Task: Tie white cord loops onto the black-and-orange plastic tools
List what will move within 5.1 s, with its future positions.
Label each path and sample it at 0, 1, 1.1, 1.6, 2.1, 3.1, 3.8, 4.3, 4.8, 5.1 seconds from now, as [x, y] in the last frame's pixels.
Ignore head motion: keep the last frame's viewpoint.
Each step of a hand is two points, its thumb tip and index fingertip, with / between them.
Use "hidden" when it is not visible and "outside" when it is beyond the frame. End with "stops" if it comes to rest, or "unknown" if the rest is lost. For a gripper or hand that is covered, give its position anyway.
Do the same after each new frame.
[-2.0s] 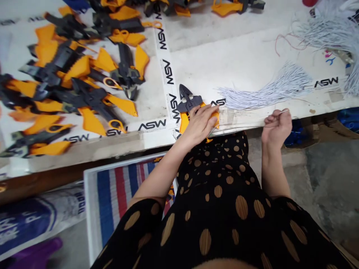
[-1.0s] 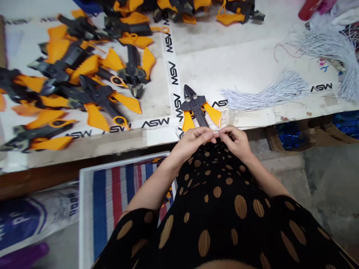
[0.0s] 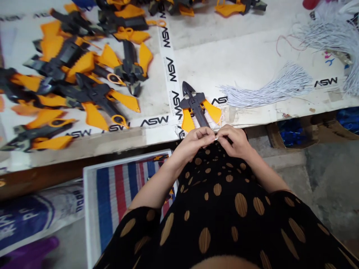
black-and-orange plastic toy crossbow: [196, 105] [193, 106] [193, 105] [194, 105] [194, 106] [182, 120] hidden hidden hidden hidden
black-and-orange plastic toy crossbow: [96, 96] [96, 96] [96, 96] [96, 96] [96, 96] [96, 96] [96, 96] [159, 98] [196, 96] [197, 100]
thin white cord: [217, 137] [210, 137] [209, 137] [210, 136] [209, 135] hidden hidden hidden hidden hidden
thin white cord: hidden hidden hidden hidden hidden hidden [235, 107] [229, 128] [227, 127] [224, 130]
left hand: [218, 136]/[212, 142] [207, 139]/[207, 142] [206, 139]/[206, 141] [206, 138]/[206, 139] [208, 138]/[209, 135] [188, 132]/[177, 116] [123, 137]/[101, 133] [168, 122]/[157, 112] [200, 136]/[198, 139] [208, 141]/[206, 144]
right hand: [216, 140]/[216, 140] [212, 141]/[212, 142] [211, 140]/[212, 141] [209, 139]/[210, 139] [209, 137]/[213, 139] [239, 109]/[239, 111] [236, 111]/[233, 111] [218, 137]/[211, 137] [214, 130]/[212, 130] [212, 131]/[208, 130]

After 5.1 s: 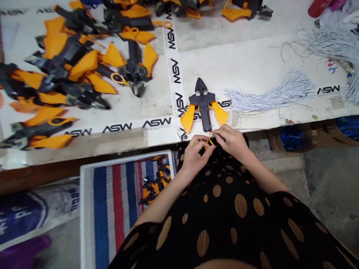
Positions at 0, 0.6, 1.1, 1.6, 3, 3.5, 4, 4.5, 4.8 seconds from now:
black-and-orange plastic toy crossbow: [203, 104] [203, 105] [204, 105] [203, 105] [200, 104] [199, 103] [196, 105] stops
thin white cord: [227, 134] [221, 134] [216, 134] [212, 134] [188, 130] [189, 131] [178, 137] [190, 137] [192, 138]
left hand: [211, 145]/[209, 148] [213, 139]/[209, 137] [213, 140]/[209, 136] [210, 136]/[208, 138] [189, 132]/[189, 129] [184, 134]/[185, 136] [174, 146]/[177, 145] [188, 140]/[191, 140] [192, 138]/[192, 143]
right hand: [215, 135]/[211, 134] [214, 135]/[212, 135] [212, 136]/[211, 136] [211, 136]/[207, 134] [191, 130]/[192, 131] [194, 133]/[191, 130] [182, 140]/[182, 138] [187, 139]/[193, 138] [193, 139]/[195, 141]

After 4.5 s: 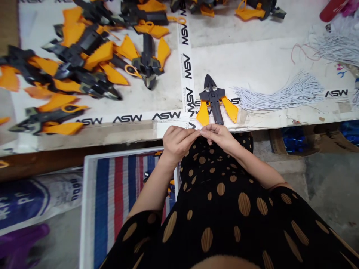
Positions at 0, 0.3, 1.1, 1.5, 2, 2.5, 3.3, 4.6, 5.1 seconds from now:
black-and-orange plastic toy crossbow: [214, 99] [213, 99] [214, 101] [214, 100] [214, 100] [213, 100] [215, 100] [205, 103] [206, 102]
thin white cord: [200, 131] [201, 132] [204, 132] [204, 135] [202, 133] [203, 133] [202, 135] [232, 128] [216, 132]
left hand: [197, 134]/[200, 134] [202, 132]/[200, 138] [202, 133]/[204, 133] [202, 135]/[203, 137] [198, 133]/[199, 134] [200, 134]/[201, 135] [197, 133]/[197, 134] [218, 127]/[220, 120] [225, 117]/[225, 119]
right hand: [199, 132]/[202, 133] [203, 133]/[204, 135] [205, 134]/[207, 134] [205, 136]/[206, 137] [203, 135]/[203, 135] [204, 134]/[204, 136] [204, 135]/[206, 136] [247, 127]/[243, 128] [206, 146]/[202, 146]

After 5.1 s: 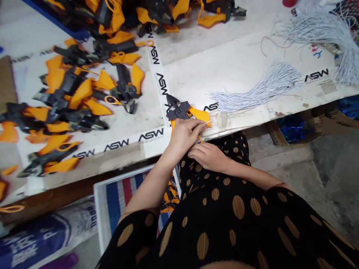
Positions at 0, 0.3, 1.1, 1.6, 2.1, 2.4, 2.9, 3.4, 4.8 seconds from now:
thin white cord: [199, 141] [194, 149] [207, 149] [225, 113] [205, 136] [202, 135] [204, 136] [203, 140] [198, 142]
left hand: [204, 124]/[206, 126] [203, 125]/[203, 127] [211, 121]/[211, 115] [203, 117]/[208, 108] [204, 134]/[204, 141] [201, 138]/[204, 137] [204, 141]/[203, 141] [204, 142]/[202, 145] [195, 143]/[195, 144]
right hand: [191, 157]/[188, 157] [208, 145]/[203, 143] [214, 123]/[210, 121] [253, 103]/[249, 105] [208, 136]/[208, 136] [204, 138]/[204, 137] [202, 139]/[206, 140] [203, 144]/[205, 144] [199, 143]/[204, 144]

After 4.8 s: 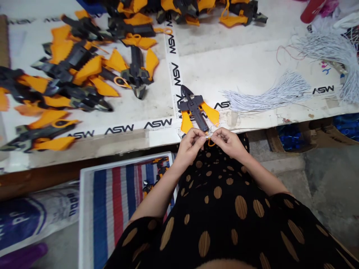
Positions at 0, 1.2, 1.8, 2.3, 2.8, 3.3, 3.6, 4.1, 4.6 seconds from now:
black-and-orange plastic toy crossbow: [194, 108] [190, 113] [130, 183] hidden hidden hidden hidden hidden hidden
black-and-orange plastic toy crossbow: [137, 70] [137, 70] [137, 70] [136, 69] [167, 92] [196, 113] [196, 112] [198, 109] [200, 109]
thin white cord: [208, 137] [230, 142] [159, 183] hidden hidden hidden hidden hidden hidden
thin white cord: hidden hidden hidden [236, 114] [235, 124] [225, 134] [233, 137] [235, 137] [232, 136]
left hand: [206, 137]/[204, 138] [194, 129]/[187, 113] [134, 190]/[123, 188] [148, 95]/[138, 87] unknown
right hand: [210, 138]/[213, 140] [237, 113]/[236, 114] [237, 113]/[237, 114] [236, 119]/[233, 115] [230, 126]/[227, 125] [219, 138]/[216, 139] [210, 146]/[207, 147] [211, 140]/[208, 140] [209, 140]/[207, 141]

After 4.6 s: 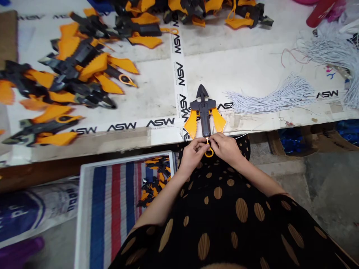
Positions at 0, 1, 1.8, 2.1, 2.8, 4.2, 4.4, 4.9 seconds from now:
thin white cord: [234, 137] [231, 138] [206, 138] [192, 142] [196, 138] [185, 139] [192, 141] [193, 144]
left hand: [210, 146]/[207, 141] [208, 145]/[206, 141] [203, 140]/[201, 143] [178, 143]/[179, 148] [195, 137]/[194, 135] [182, 142]/[185, 142] [189, 143]/[191, 142] [194, 146]/[192, 148]
right hand: [211, 141]/[209, 142] [211, 142]/[207, 141] [208, 143]/[204, 135] [203, 144]/[198, 136] [199, 133]/[199, 135] [187, 144]/[188, 142] [188, 144]/[193, 144] [191, 144]/[196, 146]

